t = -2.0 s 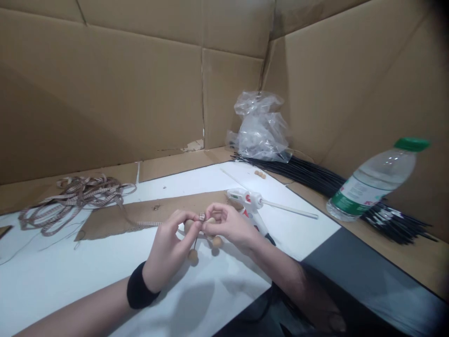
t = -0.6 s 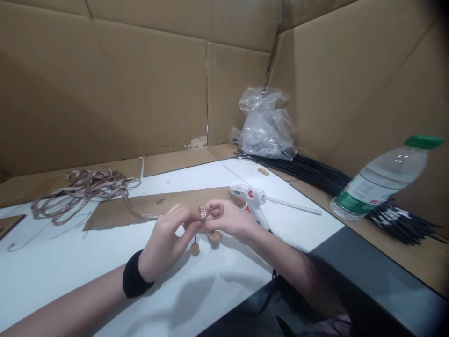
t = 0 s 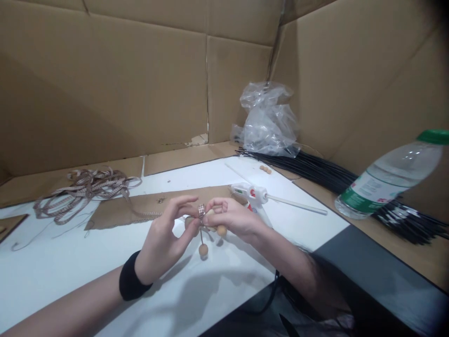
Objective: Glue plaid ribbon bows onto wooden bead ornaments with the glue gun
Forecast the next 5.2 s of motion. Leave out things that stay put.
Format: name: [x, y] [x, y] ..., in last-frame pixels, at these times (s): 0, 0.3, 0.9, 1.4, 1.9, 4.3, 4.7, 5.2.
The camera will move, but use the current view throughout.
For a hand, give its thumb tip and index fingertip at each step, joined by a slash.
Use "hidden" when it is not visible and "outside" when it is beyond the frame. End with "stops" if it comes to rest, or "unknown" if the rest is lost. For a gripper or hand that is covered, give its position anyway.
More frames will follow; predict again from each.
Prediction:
wooden bead ornament with tan bow: [203, 227] [203, 225] [199, 217] stops
white hot glue gun: [253, 198] [253, 198] [253, 198] [272, 199] [261, 253] [266, 261] [266, 261] [289, 216]
long plaid ribbon: [146, 216] [147, 216] [140, 214] [138, 215] stops
left hand: [197, 222]/[196, 201] [199, 226]/[198, 200] [196, 217]/[189, 194] [194, 218]/[176, 221] [196, 219]/[177, 227] [190, 222]/[167, 239] [191, 221]/[168, 238] [191, 219]/[167, 231]
right hand: [204, 223]/[206, 214] [206, 221]/[206, 211] [263, 212]/[277, 204] [260, 212]/[255, 209] [247, 272]/[236, 259] [252, 272]/[255, 275] [249, 271]/[249, 274] [273, 228]/[268, 222]

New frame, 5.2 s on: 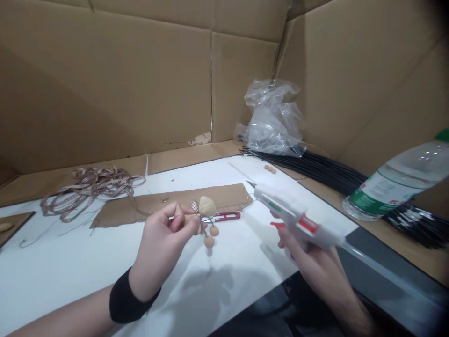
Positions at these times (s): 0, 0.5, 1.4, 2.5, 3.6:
wooden bead ornament with tan bow: [205, 217] [207, 222] [216, 247] [214, 247] [201, 217]
white hot glue gun: [297, 217] [257, 194] stops
long plaid ribbon: [142, 213] [141, 216] [151, 217] [154, 211] [147, 210]
left hand: [196, 219]/[173, 231] [201, 220]/[176, 228] [212, 243]/[186, 246] [206, 236]/[194, 245] [200, 219]/[186, 210]
right hand: [280, 230]/[274, 223] [250, 201]/[250, 194] [231, 243]/[222, 244] [219, 242]/[222, 244] [205, 219]/[205, 221]

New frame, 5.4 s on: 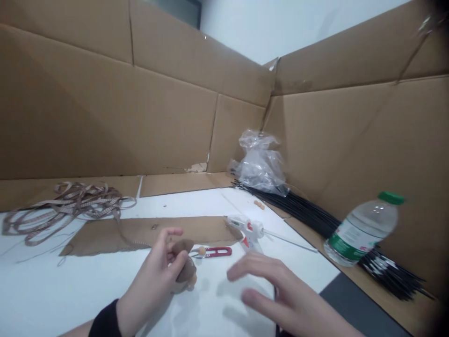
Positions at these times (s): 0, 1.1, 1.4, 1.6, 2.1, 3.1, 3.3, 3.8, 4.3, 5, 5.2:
wooden bead ornament with tan bow: [186, 262] [197, 250] [197, 252] [196, 252] [195, 256] [197, 254] [196, 254] [197, 259] [198, 261] stops
red thread snips: [214, 252] [228, 237] [223, 239] [218, 238] [216, 241] [210, 256] [209, 258] [210, 265] stops
long plaid ribbon: [136, 244] [143, 236] [146, 236] stops
left hand: [191, 244]/[184, 231] [198, 247]/[194, 242] [198, 255]/[193, 253] [200, 256]/[194, 255] [198, 258]/[201, 268] [196, 251]/[193, 249] [195, 253]/[191, 250] [193, 259]/[191, 256] [194, 262]/[190, 262] [186, 269]/[194, 272] [185, 268]/[193, 274]
right hand: [242, 294]/[231, 281] [212, 241]/[210, 257] [203, 248]/[205, 258] [199, 255]/[204, 257] [199, 253]/[204, 259] [210, 257]/[213, 277] [209, 260]/[215, 284] [210, 265]/[220, 288] [210, 267]/[223, 284] [211, 270]/[224, 290] [212, 271]/[225, 293]

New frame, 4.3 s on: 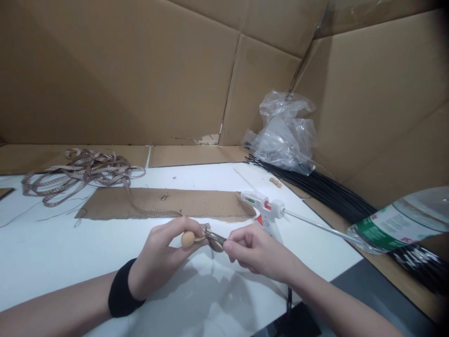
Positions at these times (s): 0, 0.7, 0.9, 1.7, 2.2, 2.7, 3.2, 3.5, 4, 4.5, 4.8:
wooden bead ornament with tan bow: [208, 239] [209, 241] [208, 242] [206, 245] [205, 244] [207, 240] [203, 228] [199, 231] [194, 219] [191, 214] [191, 210]
red thread snips: [221, 240] [221, 243] [222, 243] [220, 246] [218, 245] [220, 233] [227, 221] [223, 212] [219, 204] [210, 198] [214, 200]
long plaid ribbon: [146, 211] [147, 210] [147, 210] [146, 210] [146, 211] [133, 205] stops
left hand: [203, 238]/[199, 239] [194, 246]/[203, 250] [193, 244]/[202, 251] [193, 249]/[205, 256] [191, 247]/[201, 255] [193, 241]/[200, 248] [203, 220]/[194, 225] [204, 221]/[207, 220] [196, 209]/[200, 206] [194, 202]/[194, 200] [188, 196]/[190, 195]
right hand: [221, 245]/[234, 263] [222, 248]/[235, 269] [223, 249]/[237, 272] [219, 251]/[238, 271] [217, 251]/[242, 264] [222, 235]/[239, 253] [211, 231]/[216, 231] [208, 221]/[208, 218] [204, 212]/[204, 205] [196, 206]/[205, 211] [199, 203]/[206, 208]

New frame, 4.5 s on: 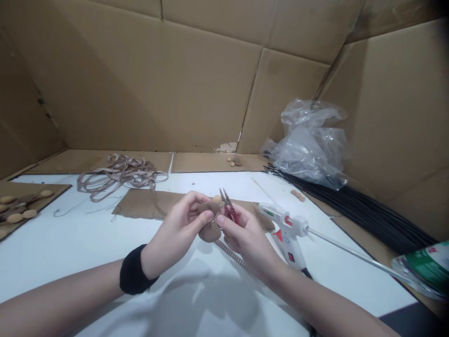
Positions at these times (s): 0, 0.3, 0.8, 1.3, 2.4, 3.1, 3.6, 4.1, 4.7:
wooden bead ornament with tan bow: [210, 222] [211, 218] [221, 210] [217, 223] [221, 237] hidden hidden hidden hidden
red thread snips: [229, 208] [233, 211] [245, 213] [242, 211] [237, 216] [250, 245] [243, 227] stops
wooden bead ornament with tan bow: [234, 161] [234, 161] [234, 161] [234, 161] [234, 161] [234, 161] [234, 161] [229, 165] [224, 212]
left hand: [214, 210]/[214, 208] [209, 204]/[210, 203] [220, 212]/[219, 216] [221, 221]/[219, 234] [215, 226]/[216, 237] unknown
right hand: [216, 215]/[224, 220] [219, 212]/[225, 217] [227, 214]/[231, 217] [226, 216]/[231, 211] [221, 230]/[230, 227] [232, 246]/[239, 253] [242, 233]/[239, 231] [247, 234]/[236, 223] [249, 214]/[237, 206]

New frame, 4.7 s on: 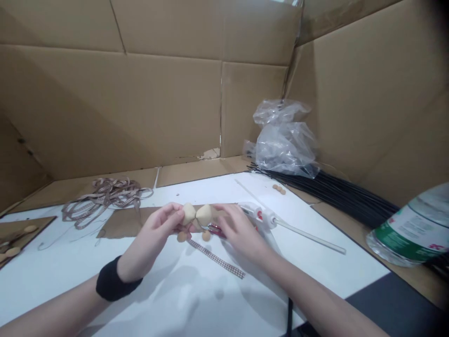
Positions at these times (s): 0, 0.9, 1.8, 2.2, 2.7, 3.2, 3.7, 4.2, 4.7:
wooden bead ornament with tan bow: [196, 218] [217, 213] [212, 222] [211, 224] [210, 229] stops
left hand: [189, 210]/[190, 221] [202, 222]/[202, 227] [204, 224]/[205, 220] [204, 225]/[208, 206] [204, 223]/[206, 230] [203, 224]/[205, 228] [209, 231]/[208, 229] [208, 227]/[207, 225] [205, 226]/[205, 227]
right hand: [220, 217]/[211, 211] [219, 211]/[218, 208] [212, 222]/[216, 215] [212, 224]/[212, 217] [209, 230]/[207, 225] [211, 228]/[211, 218] [211, 225]/[211, 216] stops

